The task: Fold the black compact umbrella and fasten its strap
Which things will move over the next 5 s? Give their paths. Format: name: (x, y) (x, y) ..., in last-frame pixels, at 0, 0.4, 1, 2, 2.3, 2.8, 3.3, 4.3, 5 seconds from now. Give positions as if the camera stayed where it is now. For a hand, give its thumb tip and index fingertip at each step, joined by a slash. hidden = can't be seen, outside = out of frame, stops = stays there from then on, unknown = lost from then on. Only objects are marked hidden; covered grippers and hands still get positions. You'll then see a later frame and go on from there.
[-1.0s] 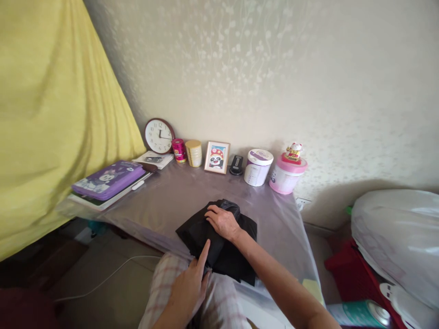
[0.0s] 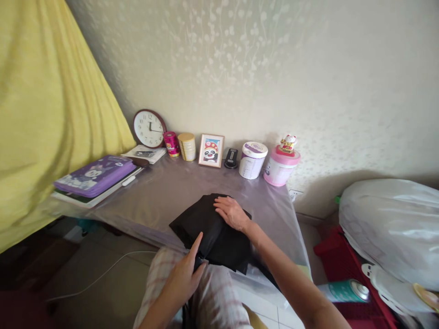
left hand: (202, 261)/(200, 234) (203, 259)/(196, 234) (201, 257)/(196, 230) (204, 254)/(193, 232) (205, 252)/(192, 231) (205, 254)/(195, 231) (204, 247)/(194, 227) (198, 256)/(195, 230) (202, 264)/(198, 235)
right hand: (218, 209)/(213, 207) (240, 201)/(235, 200) (228, 215)/(228, 207) (242, 216)/(242, 215) (236, 230)/(233, 231) (246, 229)/(248, 234) (250, 247)/(239, 242) (234, 258)/(230, 250) (219, 222)/(223, 212)

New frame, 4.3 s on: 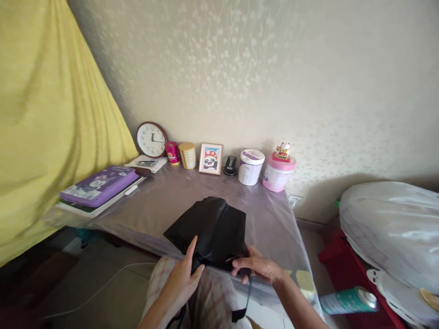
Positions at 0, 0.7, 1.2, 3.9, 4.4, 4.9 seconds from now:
black compact umbrella: (211, 234) (212, 234) (213, 235) (214, 223) stops
left hand: (199, 263)/(195, 237) (202, 271)/(198, 241) (203, 280)/(205, 246) unknown
right hand: (234, 263)/(230, 255) (219, 227)/(222, 217) (220, 211)/(225, 200) (229, 203)/(237, 194) (227, 193)/(239, 183) (221, 201)/(239, 189)

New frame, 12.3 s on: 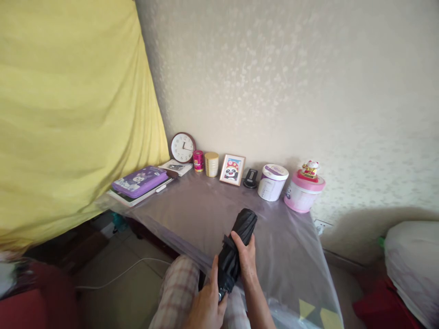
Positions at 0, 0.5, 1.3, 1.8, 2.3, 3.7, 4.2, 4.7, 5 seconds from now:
black compact umbrella: (235, 250) (234, 250) (234, 252) (233, 251) (233, 252) (226, 244) stops
left hand: (223, 295)/(214, 258) (236, 279)/(222, 246) (231, 274)/(231, 245) (232, 271)/(230, 245) (230, 274)/(232, 250) (222, 254)/(218, 238) (210, 276)/(221, 245) (211, 266)/(217, 243) (211, 265)/(217, 243)
right hand: (234, 232)/(241, 230) (236, 231)/(242, 228) (236, 235)/(233, 237) (235, 245)/(234, 239) (244, 244)/(240, 244) (256, 232)/(252, 231) (250, 230)/(245, 229) (220, 230)/(216, 227) (219, 230)/(217, 230)

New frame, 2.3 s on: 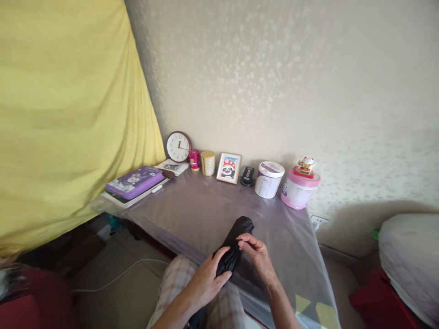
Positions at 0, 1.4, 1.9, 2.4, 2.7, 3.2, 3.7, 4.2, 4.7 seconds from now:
black compact umbrella: (230, 250) (223, 242) (222, 242) (221, 241) (221, 243) (221, 240) (219, 242) (217, 239) (223, 242)
left hand: (227, 272)/(229, 249) (218, 253)/(215, 237) (206, 275)/(217, 244) (207, 266)/(214, 242) (208, 264)/(213, 242) (209, 263)/(213, 242) (213, 258)/(213, 240) (211, 253)/(208, 236) (201, 267)/(207, 238)
right hand: (240, 242)/(237, 242) (252, 230)/(249, 228) (246, 228)/(242, 227) (216, 228)/(212, 226) (215, 229)/(214, 229) (216, 230)/(213, 231) (219, 227)/(217, 231) (259, 253)/(256, 252) (257, 257)/(254, 256)

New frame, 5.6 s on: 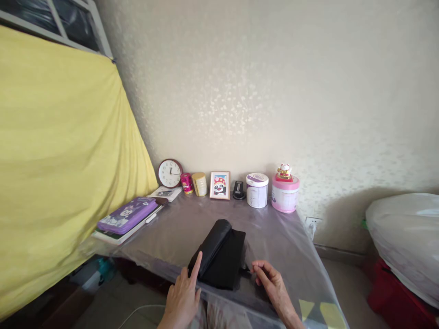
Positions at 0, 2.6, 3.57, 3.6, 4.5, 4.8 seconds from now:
black compact umbrella: (217, 255) (233, 239) (238, 257) (239, 258) (234, 256) (233, 252)
left hand: (191, 286)/(199, 254) (219, 268)/(217, 264) (222, 287)/(215, 267) (221, 289)/(214, 268) (212, 295)/(211, 270) (210, 294)/(211, 269)
right hand: (255, 265)/(252, 268) (256, 246)/(254, 246) (277, 246)/(277, 248) (275, 239)/(274, 240) (231, 211)/(231, 212) (230, 207)/(232, 211)

